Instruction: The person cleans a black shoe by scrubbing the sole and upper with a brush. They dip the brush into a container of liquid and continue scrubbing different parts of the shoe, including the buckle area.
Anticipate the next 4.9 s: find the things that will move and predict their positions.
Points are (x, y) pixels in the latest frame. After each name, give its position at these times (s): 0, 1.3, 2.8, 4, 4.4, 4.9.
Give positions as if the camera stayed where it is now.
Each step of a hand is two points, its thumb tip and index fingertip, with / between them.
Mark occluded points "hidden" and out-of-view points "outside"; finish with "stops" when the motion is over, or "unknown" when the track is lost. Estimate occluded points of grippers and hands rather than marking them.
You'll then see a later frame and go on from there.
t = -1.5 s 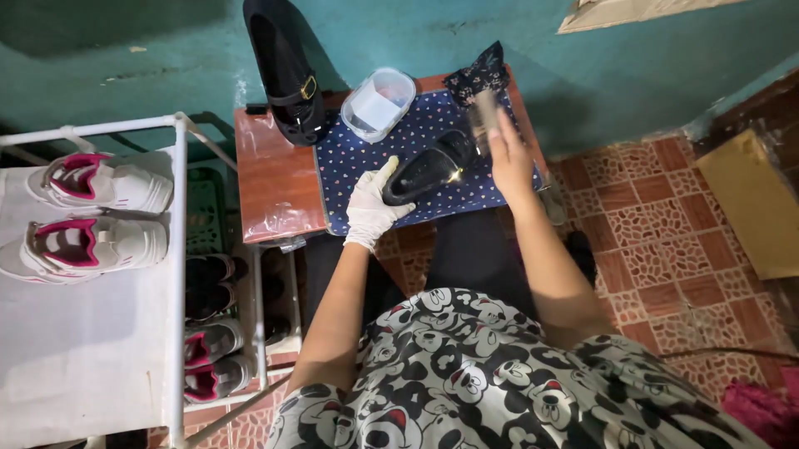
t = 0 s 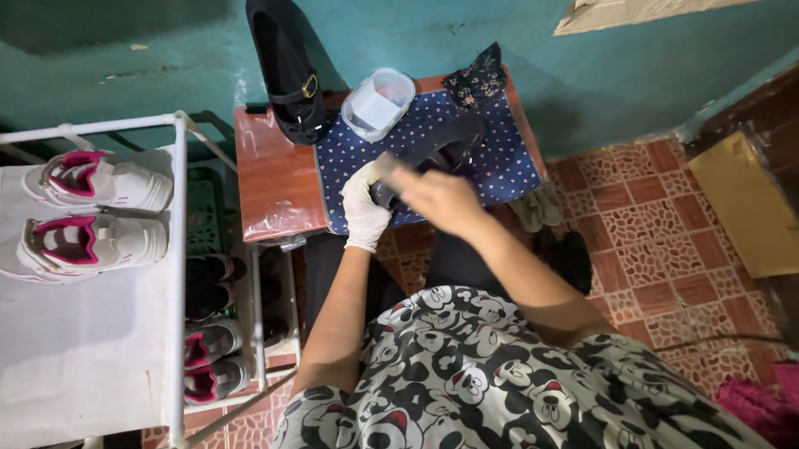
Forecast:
black buckle shoe: (432, 155) (438, 163) (440, 169) (438, 166) (435, 166) (413, 149)
wooden scrub brush: (395, 172) (393, 195) (452, 130) (488, 114) (487, 112) (518, 123)
left hand: (397, 188)/(387, 166) (409, 206)/(390, 168) (409, 206)/(400, 166) (407, 205)/(402, 169) (406, 205)/(402, 169) (394, 175)/(372, 164)
right hand: (402, 196)/(399, 183) (411, 220)/(398, 202) (464, 153)/(459, 127) (484, 132)/(496, 98) (465, 119)/(492, 95) (528, 111)/(535, 111)

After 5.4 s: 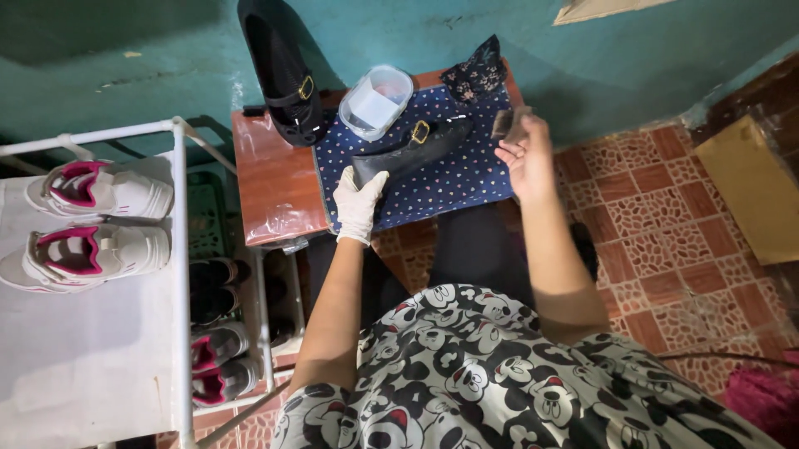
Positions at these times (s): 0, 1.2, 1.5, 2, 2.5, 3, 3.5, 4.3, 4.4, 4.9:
wooden scrub brush: (509, 125) (429, 153) (441, 148) (437, 147) (452, 137) (442, 146) (455, 138) (437, 157) (458, 137) (443, 156)
left hand: (388, 171)/(373, 172) (398, 177)/(381, 179) (396, 179)/(381, 180) (395, 177)/(380, 180) (398, 182)/(382, 182) stops
right hand: (527, 109)/(520, 120) (407, 183)/(420, 147) (418, 173)/(433, 141) (419, 173)/(430, 139) (430, 156)/(448, 125) (420, 175)/(432, 137) (433, 158)/(451, 126) (418, 188)/(427, 153) (437, 158)/(456, 122) (424, 184)/(440, 136)

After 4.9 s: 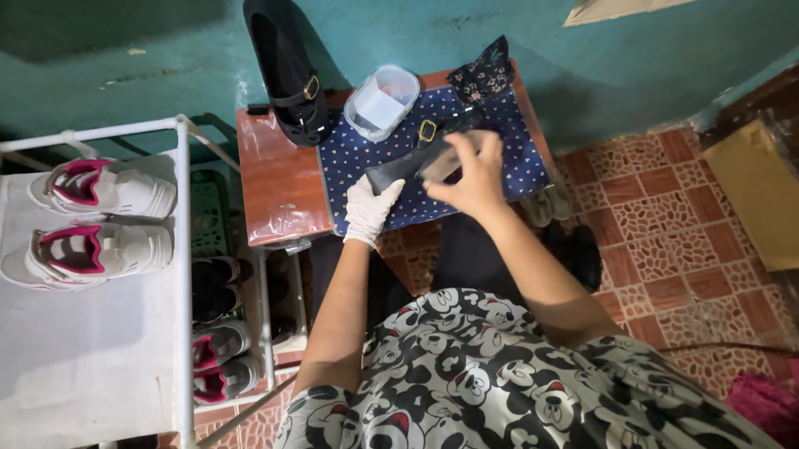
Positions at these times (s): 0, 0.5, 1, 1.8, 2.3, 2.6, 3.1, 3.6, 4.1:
black buckle shoe: (417, 155) (419, 159) (420, 153) (423, 162) (425, 157) (423, 155) (424, 147) (431, 143) (422, 162)
wooden scrub brush: (447, 160) (467, 138) (447, 167) (464, 138) (456, 150) (435, 169) (452, 146) (410, 185) (432, 158)
left hand: (405, 183)/(389, 185) (405, 186)/(389, 187) (407, 185)/(391, 186) (424, 205)/(379, 155) (412, 202)/(386, 176) (408, 202)/(385, 176) (405, 197)/(381, 171) (410, 206)/(383, 175) (404, 208)/(386, 183)
right hand: (427, 188)/(445, 140) (448, 156)/(478, 114) (429, 196)/(445, 150) (445, 155)/(477, 116) (435, 172)/(467, 129) (416, 192)/(438, 149) (429, 165)/(460, 123) (394, 213)/(410, 166) (410, 177)/(427, 144)

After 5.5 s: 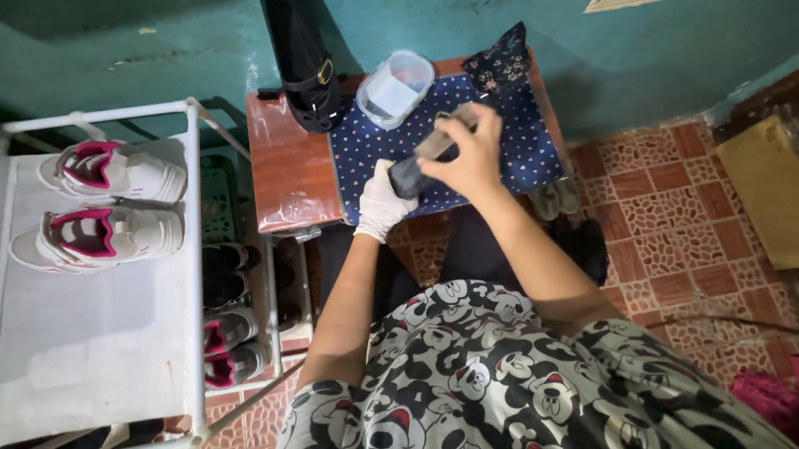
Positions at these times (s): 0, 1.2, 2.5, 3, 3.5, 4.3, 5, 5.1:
black buckle shoe: (424, 165) (442, 135) (447, 140) (438, 144) (432, 145) (434, 143) (443, 137) (446, 138)
wooden scrub brush: (443, 137) (535, 115) (471, 23) (401, 91) (394, 97) (404, 57) (436, 153) (440, 154)
left hand: (416, 194)/(396, 173) (414, 178)/(391, 164) (424, 201)/(401, 143) (421, 199)/(403, 142) (420, 199)/(401, 142) (416, 197)/(397, 142) (434, 192)/(403, 138) (429, 192)/(400, 139)
right hand: (419, 160)/(436, 127) (529, 115)/(556, 105) (473, 47)/(463, 27) (410, 80)/(403, 81) (402, 85)/(401, 91) (419, 64)/(406, 40) (441, 167)/(428, 142) (424, 187)/(431, 144)

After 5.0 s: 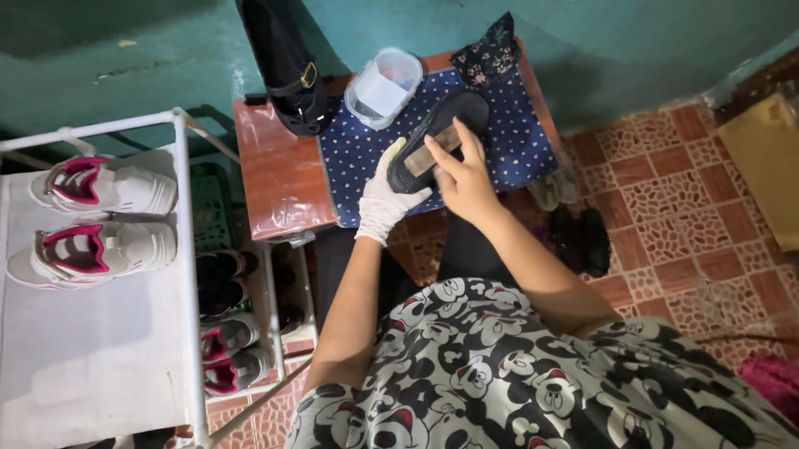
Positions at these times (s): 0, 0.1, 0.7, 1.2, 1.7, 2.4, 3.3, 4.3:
black buckle shoe: (438, 135) (444, 136) (435, 137) (435, 148) (454, 141) (474, 138) stops
wooden scrub brush: (432, 151) (436, 152) (426, 160) (469, 134) (489, 127) (468, 163) (461, 156) (464, 146)
clear plastic container: (383, 89) (383, 89) (383, 89) (383, 89) (383, 89) (391, 87) (434, 86) (453, 103)
left hand: (432, 190)/(399, 137) (427, 190)/(396, 139) (427, 197)/(401, 142) (427, 195)/(400, 141) (416, 201)/(400, 151) (371, 110)/(364, 120) (403, 125)/(395, 126) (428, 148)/(423, 156)
right hand: (438, 164)/(423, 140) (422, 185)/(426, 142) (405, 177)/(419, 150) (448, 145)/(469, 120) (465, 140)/(489, 114) (438, 183)/(460, 155) (431, 175)/(455, 148) (438, 163)/(479, 136)

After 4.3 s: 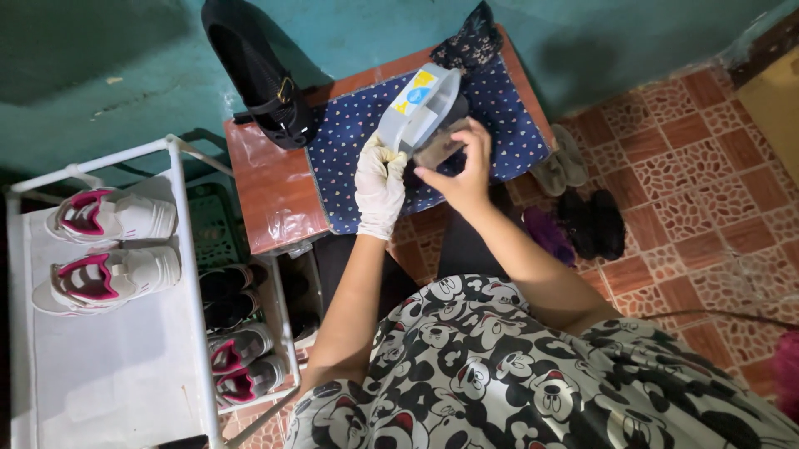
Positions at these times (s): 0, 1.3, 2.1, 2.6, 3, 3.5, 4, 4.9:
black buckle shoe: (449, 137) (449, 137) (449, 137) (449, 137) (418, 140) (414, 149) (414, 149) (422, 154)
wooden scrub brush: (439, 148) (416, 133) (418, 159) (414, 165) (423, 157) (440, 128) (435, 136) (418, 159)
clear plastic container: (419, 107) (406, 107) (382, 102) (366, 103) stops
left hand: (402, 155)/(397, 163) (395, 155)/(391, 169) (361, 136)/(362, 144) (362, 139)/(353, 136) (419, 197)/(387, 152) (416, 199)/(384, 154) (414, 201)/(386, 155) (417, 203)/(392, 161)
right hand: (415, 168)/(453, 136) (400, 154)/(408, 127) (412, 179)/(437, 141) (407, 189)/(429, 149) (409, 183)/(419, 135) (425, 144)/(440, 107) (417, 153)/(435, 118) (401, 188)/(416, 137)

